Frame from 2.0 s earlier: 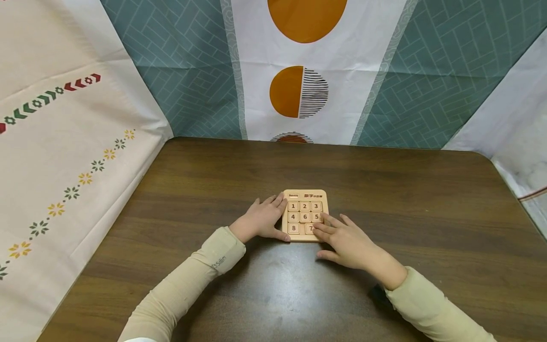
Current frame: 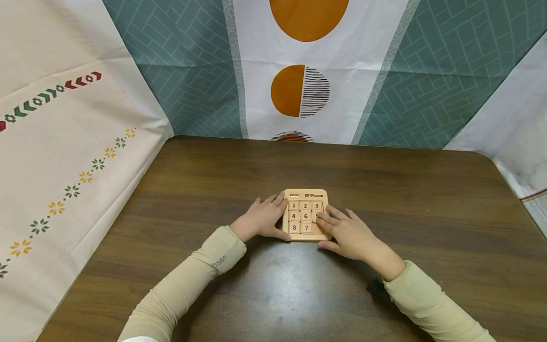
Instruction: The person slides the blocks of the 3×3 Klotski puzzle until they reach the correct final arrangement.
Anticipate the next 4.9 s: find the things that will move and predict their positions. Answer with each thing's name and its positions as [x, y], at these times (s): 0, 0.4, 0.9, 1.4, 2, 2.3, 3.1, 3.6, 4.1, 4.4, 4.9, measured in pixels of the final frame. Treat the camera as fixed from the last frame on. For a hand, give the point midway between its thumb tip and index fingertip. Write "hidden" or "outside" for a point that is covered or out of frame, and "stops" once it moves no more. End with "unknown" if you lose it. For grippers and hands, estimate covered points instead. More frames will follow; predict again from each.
wooden number 4 tile: [294, 216] [294, 216] [294, 216] [294, 216] [294, 216] [294, 216] [293, 219] [294, 228] stops
wooden number 6 tile: [306, 216] [306, 216] [306, 216] [306, 216] [306, 216] [306, 216] hidden hidden [304, 217] [302, 217] [294, 216]
wooden number 7 tile: [307, 228] [307, 228] [318, 228] hidden hidden hidden hidden hidden hidden hidden hidden
wooden number 8 tile: [294, 227] [294, 227] [294, 227] [294, 227] [295, 228] [306, 228] hidden hidden [307, 228] stops
right hand: [315, 233] [304, 241] [315, 242] [305, 240] [300, 245] [308, 245] [292, 242] [298, 240] [305, 230] stops

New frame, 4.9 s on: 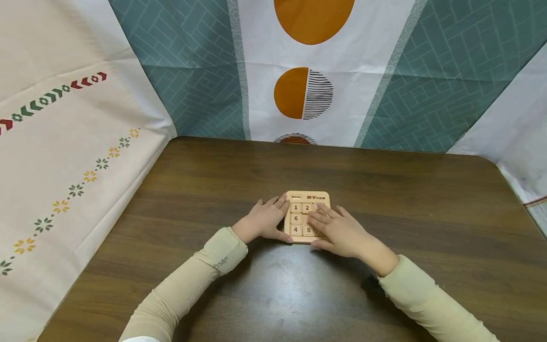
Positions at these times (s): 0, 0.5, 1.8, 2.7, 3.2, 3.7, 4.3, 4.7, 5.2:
wooden number 5 tile: hidden [317, 219] [308, 218] [308, 218] [308, 219] [308, 230] [304, 230] stops
wooden number 6 tile: [296, 219] [296, 219] [296, 219] [296, 219] [296, 219] [296, 219] [297, 218] [308, 218] hidden
wooden number 7 tile: hidden [321, 231] [320, 219] [320, 218] hidden hidden hidden hidden hidden
wooden number 8 tile: [309, 230] [309, 230] [309, 230] [321, 231] hidden hidden hidden hidden hidden
right hand: [307, 232] [316, 234] [318, 231] [320, 246] [308, 235] [308, 247] [298, 234] [309, 234] [297, 242]

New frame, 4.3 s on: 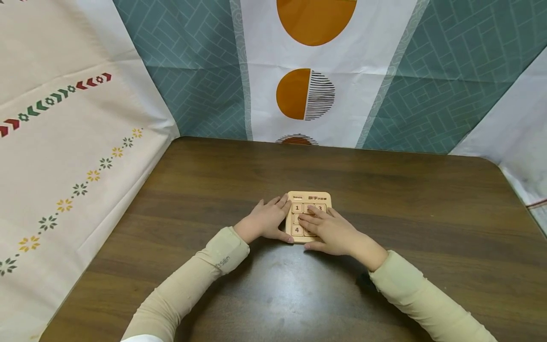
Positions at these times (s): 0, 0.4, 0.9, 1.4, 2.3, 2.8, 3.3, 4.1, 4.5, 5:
wooden number 4 tile: [297, 230] [297, 230] [297, 227] [300, 219] stops
wooden number 6 tile: [298, 219] [309, 218] hidden hidden [309, 219] [310, 229] [310, 230] [310, 230] [310, 230] [317, 230]
wooden number 8 tile: hidden hidden hidden hidden hidden hidden [323, 230] [322, 227] [322, 219] [322, 218]
right hand: [299, 234] [310, 234] [298, 242] [302, 236] [304, 236] [309, 246] [317, 234] [324, 241] [320, 235] [316, 247]

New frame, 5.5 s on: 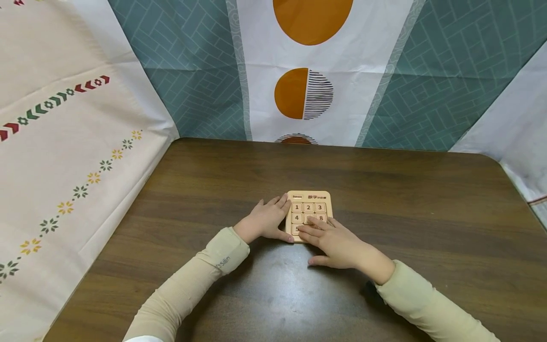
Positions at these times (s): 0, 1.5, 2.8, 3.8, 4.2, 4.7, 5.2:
wooden number 5 tile: [297, 229] [309, 230] [309, 230] [309, 230] [315, 229] hidden hidden
wooden number 7 tile: [309, 218] [308, 219] [297, 218] stops
wooden number 8 tile: [320, 218] hidden [309, 219] stops
right hand: [302, 248] [304, 237] [306, 234] [316, 235] [314, 246] [311, 238] [307, 240]

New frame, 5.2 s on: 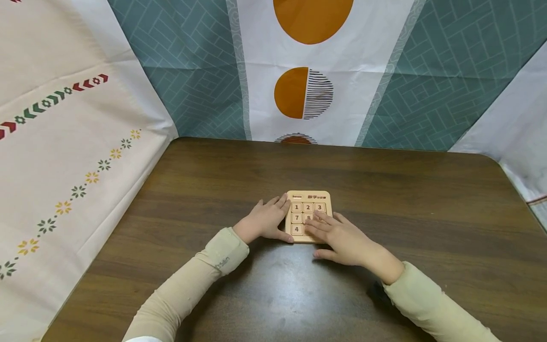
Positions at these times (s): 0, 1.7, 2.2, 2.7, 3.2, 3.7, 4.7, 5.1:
wooden number 5 tile: hidden hidden [322, 230] [322, 229] [322, 227] [321, 218] stops
wooden number 6 tile: hidden [319, 218] [319, 219] [309, 218] [309, 218] [309, 218] [308, 219] [310, 229]
wooden number 8 tile: [309, 219] [309, 230] [309, 230] [309, 230] [309, 230] [310, 229] hidden hidden
right hand: [307, 241] [311, 234] [315, 234] [307, 234] [319, 239] [312, 241] [309, 235] [309, 244]

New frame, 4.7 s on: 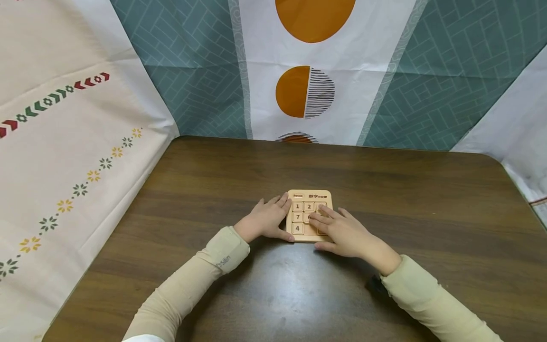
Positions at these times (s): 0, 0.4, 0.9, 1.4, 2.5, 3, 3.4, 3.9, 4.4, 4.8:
wooden number 5 tile: [322, 217] [322, 217] [322, 217] [322, 217] [322, 217] [322, 217] [322, 217] [319, 218] [310, 217] [310, 217]
wooden number 6 tile: [309, 219] [311, 228] [310, 229] hidden [305, 229] [298, 229] stops
wooden number 7 tile: [297, 217] [297, 217] [300, 217] hidden [310, 218] [310, 218] [311, 229] stops
right hand: [310, 234] [310, 244] [301, 231] [304, 239] [306, 245] [308, 235] [310, 247] [316, 233] [318, 234] [322, 242]

